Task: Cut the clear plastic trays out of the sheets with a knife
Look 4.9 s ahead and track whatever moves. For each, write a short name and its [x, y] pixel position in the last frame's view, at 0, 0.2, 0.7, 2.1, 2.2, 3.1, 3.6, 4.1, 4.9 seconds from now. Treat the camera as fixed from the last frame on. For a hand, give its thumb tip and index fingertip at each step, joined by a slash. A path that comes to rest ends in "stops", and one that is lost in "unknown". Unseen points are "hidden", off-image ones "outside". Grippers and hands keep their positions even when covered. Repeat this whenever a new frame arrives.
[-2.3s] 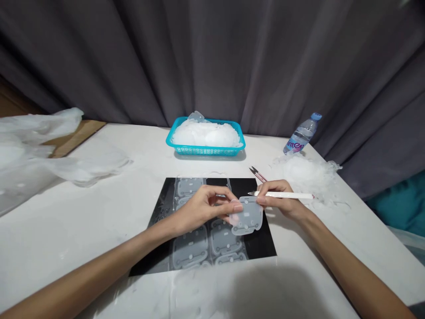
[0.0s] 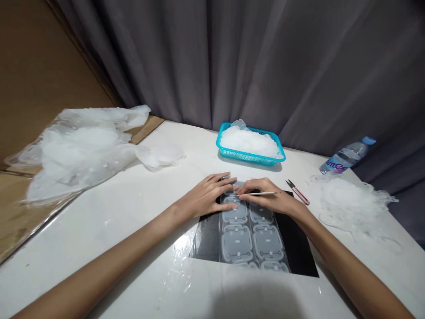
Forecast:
clear plastic tray: [232, 191] [232, 191] [232, 191] [254, 166] [245, 175] [230, 190] [229, 184] stops
white craft knife: [258, 194] [257, 193] [255, 197] [282, 165] [280, 171] [259, 200] [251, 204] [252, 200] [253, 198]
left hand: [237, 210]/[240, 190] [237, 210]/[239, 190] [237, 209]/[239, 190] [237, 206]/[234, 168] [236, 204]/[232, 164] [237, 179]/[228, 181] [238, 188]/[228, 181] [239, 186]/[231, 188] [240, 186]/[228, 187]
right hand: [241, 197]/[239, 201] [240, 197]/[237, 200] [239, 198]/[237, 201] [264, 158]/[262, 161] [260, 164]/[259, 168] [245, 188]/[238, 186] [235, 199]/[243, 199] [236, 195]/[242, 199] [240, 193]/[245, 198]

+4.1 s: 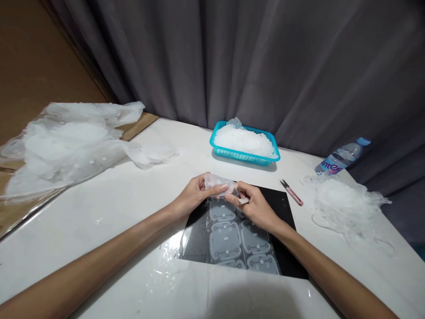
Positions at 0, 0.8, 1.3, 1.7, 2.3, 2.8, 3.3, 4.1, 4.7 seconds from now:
clear plastic tray: [220, 185] [221, 186] [221, 187] [223, 186] [224, 191] [228, 195] [226, 194] hidden hidden
clear plastic tray: [247, 209] [247, 209] [247, 209] [247, 209] [247, 209] [247, 209] [247, 209] [243, 197] [248, 201]
white craft knife: [243, 200] [244, 199] [246, 203] [256, 196] [261, 200] [266, 198] [267, 197] [265, 232] [296, 210]
left hand: [229, 186]/[221, 188] [230, 186]/[219, 187] [231, 188]/[219, 190] [232, 192]/[222, 189] [235, 198]/[223, 193] [238, 199]/[233, 191] [236, 198]/[230, 183] [242, 227]/[242, 200] [254, 225]/[257, 209]
right hand: [226, 195]/[233, 200] [230, 193]/[236, 199] [239, 195]/[240, 195] [240, 194]/[240, 197] [242, 199]/[246, 202] [244, 199]/[248, 203] [243, 190]/[249, 203] [255, 228]/[260, 221] [283, 195]/[273, 209]

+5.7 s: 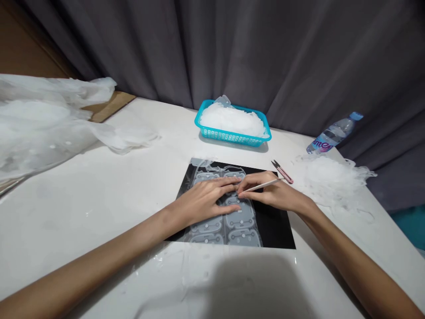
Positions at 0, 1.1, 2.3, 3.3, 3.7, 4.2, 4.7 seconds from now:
clear plastic tray: [234, 185] [234, 185] [245, 154] [217, 176] [216, 175] [217, 177] [216, 187]
white craft knife: [260, 186] [267, 193] [284, 152] [258, 191] [256, 190] [252, 196] [259, 180]
left hand: [238, 208]/[242, 188] [239, 208]/[243, 186] [238, 205]/[229, 155] [231, 176]/[224, 171] [228, 172]/[221, 172] [233, 183]/[224, 174] [229, 196]/[225, 190]
right hand: [240, 196]/[240, 200] [248, 197]/[246, 199] [262, 147]/[256, 151] [236, 179]/[238, 176] [229, 183]/[230, 184] [233, 182]/[234, 185] [250, 176]/[246, 165]

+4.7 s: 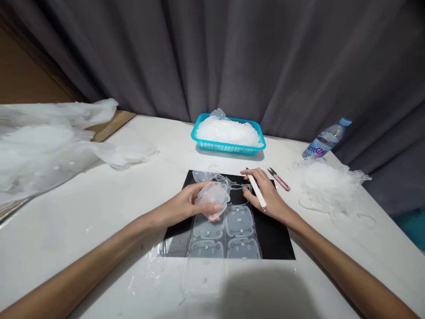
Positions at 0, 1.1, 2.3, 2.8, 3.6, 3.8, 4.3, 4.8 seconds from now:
clear plastic tray: [213, 200] [224, 201] [235, 218] [234, 217] [233, 215] [228, 226] stops
white craft knife: [256, 190] [273, 218] [278, 213] [277, 211] [276, 209] [271, 213] [249, 211] [249, 211]
pink thread snips: [280, 180] [280, 180] [280, 180] [280, 180] [280, 180] [280, 180] [276, 178] [265, 178]
left hand: [225, 209]/[222, 202] [228, 209]/[224, 194] [234, 207]/[234, 217] [233, 210]/[232, 215] [233, 209]/[229, 213] [234, 207]/[231, 207] [234, 210]/[233, 214] [234, 212]/[231, 217]
right hand: [248, 187]/[243, 175] [240, 203]/[242, 214] [246, 199]/[250, 214] [247, 199]/[247, 210] [244, 200]/[241, 199] [239, 203]/[238, 198] [270, 177]/[271, 169] [269, 176]/[265, 183]

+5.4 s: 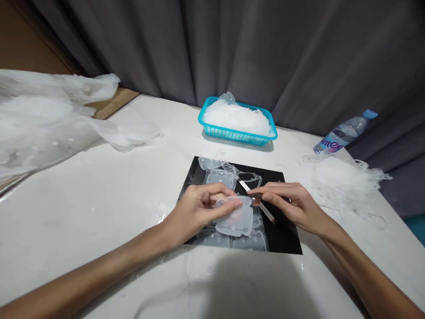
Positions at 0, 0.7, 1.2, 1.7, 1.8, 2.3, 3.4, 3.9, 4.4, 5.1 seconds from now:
pink thread snips: [254, 198] [252, 199] [252, 198] [260, 185] [264, 177] [280, 167] [279, 165] [258, 182] [253, 192] [252, 195]
left hand: [243, 203]/[238, 207] [242, 205]/[238, 208] [242, 205]/[239, 208] [242, 203]/[238, 207] [243, 202]/[238, 207] [244, 201]/[238, 204] [243, 200]/[240, 198] [241, 199]/[233, 194] [242, 200]/[235, 196] [242, 202]/[235, 200]
right hand: [262, 194]/[245, 192] [261, 199]/[244, 191] [260, 200]/[243, 191] [266, 187]/[251, 187] [269, 179]/[259, 186] [281, 166]/[277, 162] [281, 164]/[276, 165] [265, 182]/[251, 183] [259, 192]/[246, 190] [258, 196]/[244, 192]

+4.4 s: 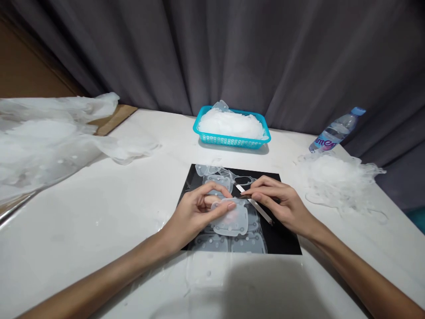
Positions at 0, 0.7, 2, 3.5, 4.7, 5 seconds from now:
clear plastic tray: [230, 217] [230, 219] [231, 217] [231, 221] [235, 224] [234, 221]
pink thread snips: [247, 196] [246, 198] [252, 194] [247, 203] [244, 203] [261, 175]
left hand: [236, 204]/[230, 201] [236, 206]/[230, 204] stops
right hand: [253, 195]/[240, 194] [252, 199]/[237, 196] [259, 193]/[246, 190] [258, 202]/[242, 195] [254, 203]/[239, 196] [266, 177]/[255, 175]

